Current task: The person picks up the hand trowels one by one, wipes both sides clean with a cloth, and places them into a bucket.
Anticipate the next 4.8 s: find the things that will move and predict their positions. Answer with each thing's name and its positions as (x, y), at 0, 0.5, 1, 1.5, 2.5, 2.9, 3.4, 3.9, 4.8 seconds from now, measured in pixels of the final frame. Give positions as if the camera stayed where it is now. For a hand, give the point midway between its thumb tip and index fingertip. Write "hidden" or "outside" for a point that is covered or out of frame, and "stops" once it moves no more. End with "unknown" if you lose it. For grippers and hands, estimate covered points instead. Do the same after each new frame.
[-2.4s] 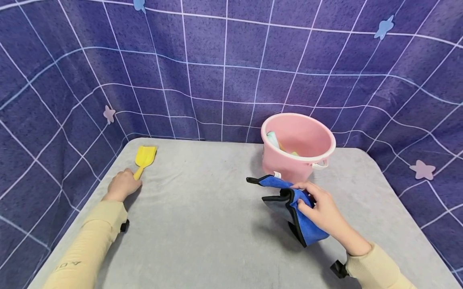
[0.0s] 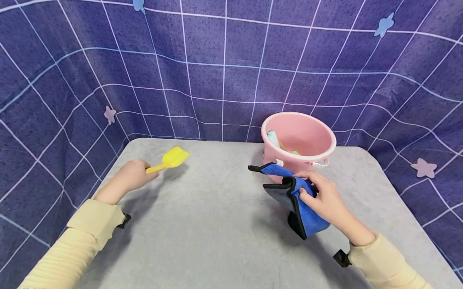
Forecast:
yellow plastic hand trowel: (167, 162) (179, 162) (193, 163) (209, 171) (239, 194) (235, 199) (236, 201) (240, 203) (243, 204)
blue cloth with black trim: (299, 201) (299, 198) (291, 187) (286, 182) (274, 185) (271, 197) (270, 201) (268, 204) (271, 203)
left hand: (150, 176) (158, 175) (170, 175) (184, 181) (215, 200) (221, 206) (225, 209) (228, 210) (222, 210)
right hand: (295, 183) (296, 180) (291, 169) (286, 165) (273, 174) (265, 186) (260, 196) (259, 203) (263, 198)

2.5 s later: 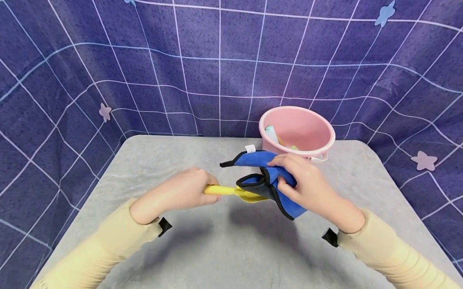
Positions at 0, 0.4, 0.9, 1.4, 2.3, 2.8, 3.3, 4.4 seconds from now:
yellow plastic hand trowel: (236, 192) (232, 197) (234, 199) (237, 202) (241, 202) (236, 203) (231, 202) (227, 203)
blue cloth with black trim: (271, 182) (268, 195) (268, 198) (265, 201) (269, 201) (274, 198) (281, 199) (289, 195)
left hand: (212, 199) (218, 205) (222, 208) (225, 208) (219, 209) (211, 210) (205, 209) (200, 210)
right hand: (270, 172) (263, 183) (258, 193) (257, 200) (261, 196) (267, 194) (273, 193) (281, 182)

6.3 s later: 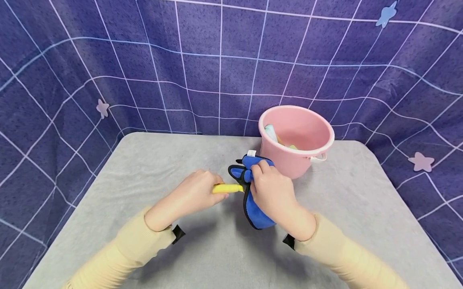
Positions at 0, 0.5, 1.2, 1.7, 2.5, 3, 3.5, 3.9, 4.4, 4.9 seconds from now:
yellow plastic hand trowel: (237, 189) (237, 190) (240, 190) (237, 190) (230, 192) (229, 189) (226, 183) (230, 187) (238, 191) (241, 191)
blue cloth with black trim: (255, 192) (255, 193) (259, 192) (265, 192) (274, 194) (281, 196) (289, 191) (288, 190) (279, 188) (267, 191)
left hand: (220, 194) (221, 195) (219, 196) (214, 198) (204, 199) (200, 199) (192, 194) (195, 196) (202, 197) (207, 197)
right hand: (250, 174) (250, 178) (255, 177) (261, 177) (274, 178) (279, 181) (288, 173) (289, 169) (277, 166) (264, 171)

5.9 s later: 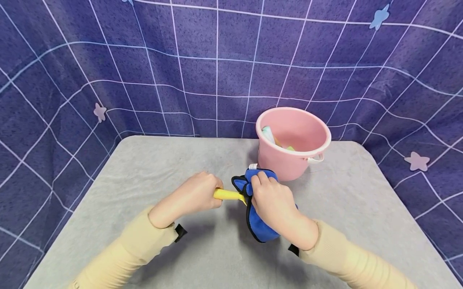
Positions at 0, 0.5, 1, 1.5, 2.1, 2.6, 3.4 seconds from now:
yellow plastic hand trowel: (239, 196) (240, 196) (240, 196) (237, 195) (231, 194) (225, 191) (225, 169)
blue cloth with black trim: (258, 203) (260, 202) (264, 202) (268, 202) (274, 201) (281, 202) (280, 200)
left hand: (212, 200) (213, 200) (209, 200) (203, 200) (196, 200) (191, 199) (189, 181)
right hand: (252, 189) (254, 188) (258, 187) (264, 186) (271, 185) (278, 187) (272, 178)

